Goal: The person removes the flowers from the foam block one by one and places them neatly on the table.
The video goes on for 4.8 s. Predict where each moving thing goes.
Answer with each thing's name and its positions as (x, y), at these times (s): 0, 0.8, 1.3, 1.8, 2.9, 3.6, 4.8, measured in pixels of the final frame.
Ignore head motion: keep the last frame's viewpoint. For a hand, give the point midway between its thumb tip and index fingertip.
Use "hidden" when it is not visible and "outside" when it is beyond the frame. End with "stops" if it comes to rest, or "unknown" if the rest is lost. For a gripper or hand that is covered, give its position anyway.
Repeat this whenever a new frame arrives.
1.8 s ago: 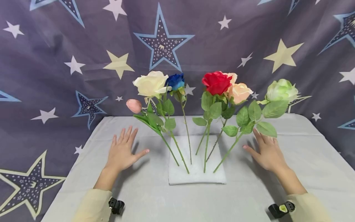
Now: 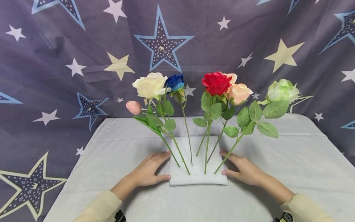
white foam block: (197, 161) (197, 162) (195, 160) (189, 160) (175, 157) (167, 157) (160, 156)
pale green rose: (252, 123) (252, 125) (248, 123) (240, 122) (219, 120) (208, 120) (201, 120)
small peach rose with dark stem: (226, 121) (227, 122) (223, 121) (216, 120) (198, 119) (188, 118) (181, 118)
left hand: (167, 163) (167, 167) (165, 166) (160, 166) unknown
right hand: (218, 161) (219, 167) (216, 167) (210, 166) (196, 163) (186, 161) (179, 162)

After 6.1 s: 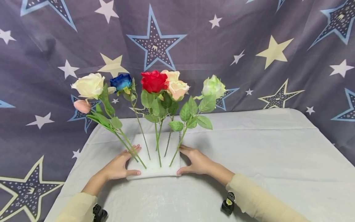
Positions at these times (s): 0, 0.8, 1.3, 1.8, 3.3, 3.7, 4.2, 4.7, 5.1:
pale green rose: (191, 118) (190, 117) (190, 117) (190, 117) (190, 118) (191, 118) (189, 119) (186, 119) (184, 117)
right hand: (174, 159) (188, 152) (186, 150) (181, 145) (174, 144) (175, 145) (174, 146) (173, 145) (172, 143)

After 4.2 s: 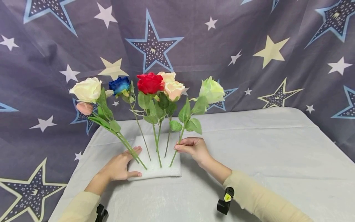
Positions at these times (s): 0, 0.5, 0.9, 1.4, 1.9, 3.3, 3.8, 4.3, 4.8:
pale green rose: (187, 119) (185, 119) (182, 118) (188, 120) (202, 121) (237, 122) (248, 124) (260, 128) (268, 131)
right hand: (173, 146) (172, 145) (171, 144) (175, 142) (189, 145) (231, 138) (247, 142) (258, 141) (266, 142)

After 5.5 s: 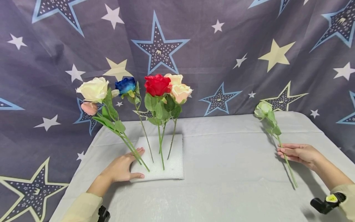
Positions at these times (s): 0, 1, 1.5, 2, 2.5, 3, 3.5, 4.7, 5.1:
right hand: (276, 147) (279, 148) (280, 149) (283, 144) (274, 129) (237, 126) (206, 131) (173, 141) (170, 141)

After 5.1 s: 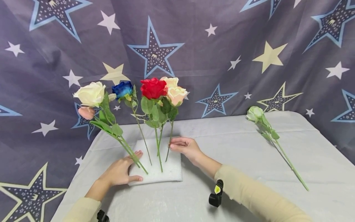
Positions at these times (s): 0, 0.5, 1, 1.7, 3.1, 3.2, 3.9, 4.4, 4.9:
small peach rose with dark stem: (172, 123) (173, 123) (175, 124) (192, 119) (213, 140) (215, 141) (231, 141) (242, 142) (251, 141)
right hand: (168, 143) (166, 140) (167, 141) (182, 132) (209, 148) (211, 149) (228, 149) (238, 146) (247, 145)

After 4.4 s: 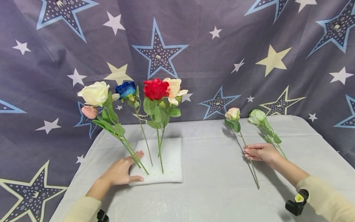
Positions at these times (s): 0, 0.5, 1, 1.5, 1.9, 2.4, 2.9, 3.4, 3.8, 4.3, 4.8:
small peach rose with dark stem: (245, 144) (253, 145) (261, 145) (265, 145) (268, 145) stops
right hand: (240, 149) (248, 148) (254, 147) (258, 146) (260, 146) (258, 148) (260, 147) (253, 141) (230, 140) (199, 142) (178, 139)

